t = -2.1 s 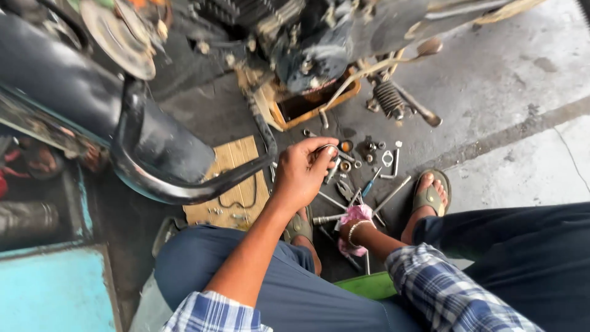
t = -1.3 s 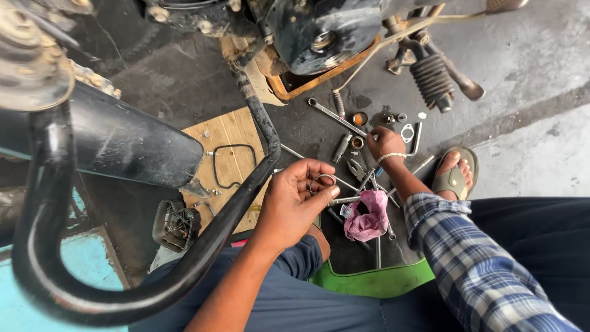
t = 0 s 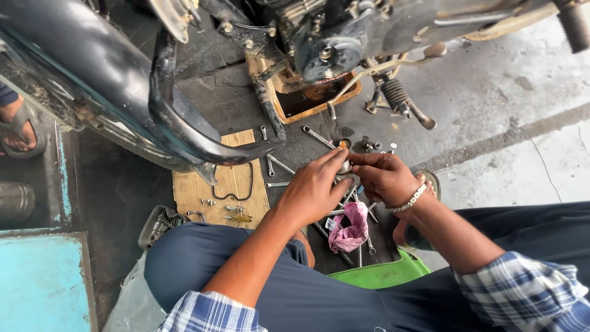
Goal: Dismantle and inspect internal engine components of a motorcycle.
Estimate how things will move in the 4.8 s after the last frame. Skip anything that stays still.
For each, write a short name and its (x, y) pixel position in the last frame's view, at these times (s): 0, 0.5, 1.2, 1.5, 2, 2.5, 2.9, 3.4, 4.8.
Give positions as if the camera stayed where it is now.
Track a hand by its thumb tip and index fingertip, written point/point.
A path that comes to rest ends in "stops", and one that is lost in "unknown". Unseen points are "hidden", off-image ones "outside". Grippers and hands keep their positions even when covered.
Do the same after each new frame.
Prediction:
large round metal cap: (344, 167) (345, 157) (357, 135) (360, 138) (379, 147) (358, 140) (358, 119) (349, 78) (350, 98)
steel Allen key: (394, 155) (394, 155) (394, 155) (394, 155) (394, 155) (391, 166) (388, 175) (373, 104) (366, 123)
left hand: (349, 179)/(342, 146) (351, 163)/(353, 141) (363, 141)/(355, 113) (362, 142)/(360, 120) (372, 154)/(366, 146) (351, 152)/(344, 145) (355, 128)/(345, 128) (343, 85)/(346, 74) (357, 97)/(354, 102)
right hand: (355, 168)/(344, 159) (351, 165)/(346, 143) (367, 144)/(368, 133) (368, 153)/(372, 147) (381, 172)/(392, 179) (385, 184)/(398, 186) (410, 171)/(409, 170) (386, 131)/(382, 121) (371, 140)/(369, 133)

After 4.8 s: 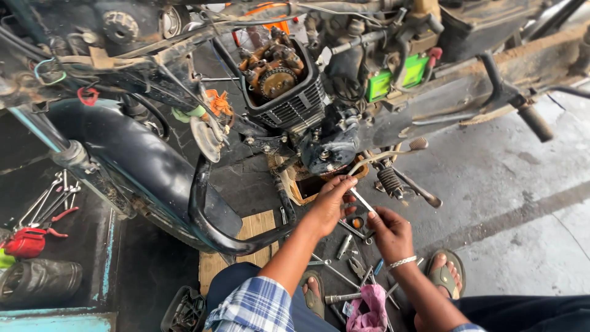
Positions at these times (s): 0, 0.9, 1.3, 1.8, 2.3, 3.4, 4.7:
steel Allen key: (363, 201) (348, 190) (345, 190) (349, 191) (348, 185) (346, 191) hidden
left hand: (353, 180)/(352, 183) (340, 173)/(348, 179) stops
right hand: (371, 214)/(370, 207) (358, 196)/(356, 205) (342, 211)/(352, 205) (366, 192)/(360, 202) (357, 193)/(357, 204) (360, 196)/(366, 194) unknown

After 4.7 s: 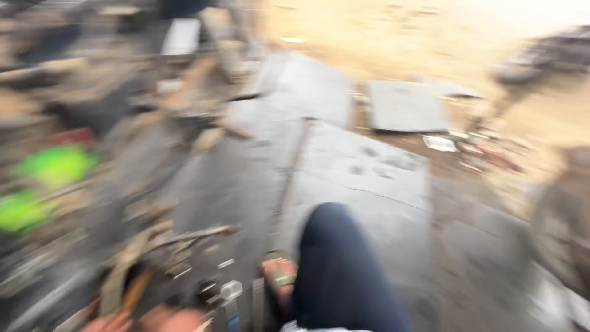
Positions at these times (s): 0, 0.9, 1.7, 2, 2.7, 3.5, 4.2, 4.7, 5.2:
left hand: (124, 309)/(143, 299) (122, 303)/(138, 296) outside outside outside (120, 329)/(133, 330) outside outside outside

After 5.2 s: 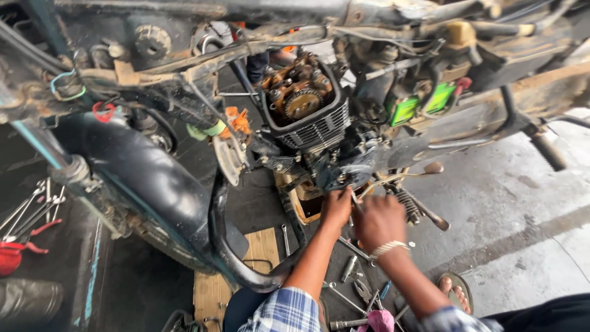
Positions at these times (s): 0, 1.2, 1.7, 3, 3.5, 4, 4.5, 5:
steel Allen key: (354, 197) (366, 200) (369, 192) (354, 194) (359, 191) (350, 199) (424, 257) (449, 252)
left hand: (350, 187)/(355, 201) (351, 201)/(355, 204) (357, 188)/(365, 188) (368, 196)/(365, 199) (374, 197)/(368, 199) (360, 201)/(362, 204) (350, 197)/(357, 208) (380, 206)/(369, 198)
right hand: (358, 211)/(367, 209) (368, 194)/(363, 193) (378, 183)/(376, 182) (378, 187)/(384, 181) (387, 187)/(392, 182) (366, 215)/(381, 194) (452, 212)/(410, 233) (448, 241)/(425, 241)

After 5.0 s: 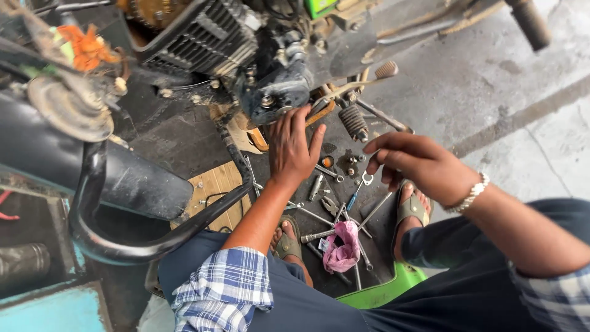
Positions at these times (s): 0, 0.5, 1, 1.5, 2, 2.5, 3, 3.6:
pink cloth rag: (341, 247) (341, 247) (341, 247) (341, 247) (341, 247) (337, 252) (294, 175) (343, 231)
steel Allen key: (388, 159) (419, 146) (459, 131) hidden hidden hidden hidden (349, 192)
small round metal cap: (351, 172) hidden hidden hidden (334, 184) (285, 203) (291, 194) (300, 181)
left hand: (314, 118)/(303, 110) (359, 160)/(357, 167) (357, 196)/(348, 195) (353, 159)/(349, 166) (337, 190)/(334, 189) (276, 217)/(281, 201) (294, 209)/(301, 204) (301, 192)/(300, 174)
right hand: (389, 146)/(368, 150) (394, 173)/(389, 173) (463, 134)/(445, 133) (462, 118)/(434, 110) (371, 179)/(371, 174) (337, 244)/(340, 240) (299, 203)/(297, 189) (335, 210)/(341, 207)

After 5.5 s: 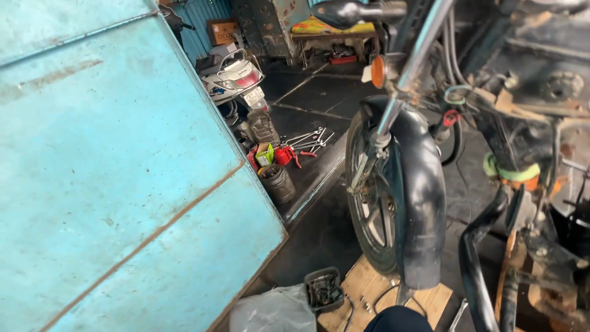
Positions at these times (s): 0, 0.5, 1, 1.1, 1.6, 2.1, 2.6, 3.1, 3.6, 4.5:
steel Allen key: hidden (409, 219) (504, 263) outside outside outside outside outside stops

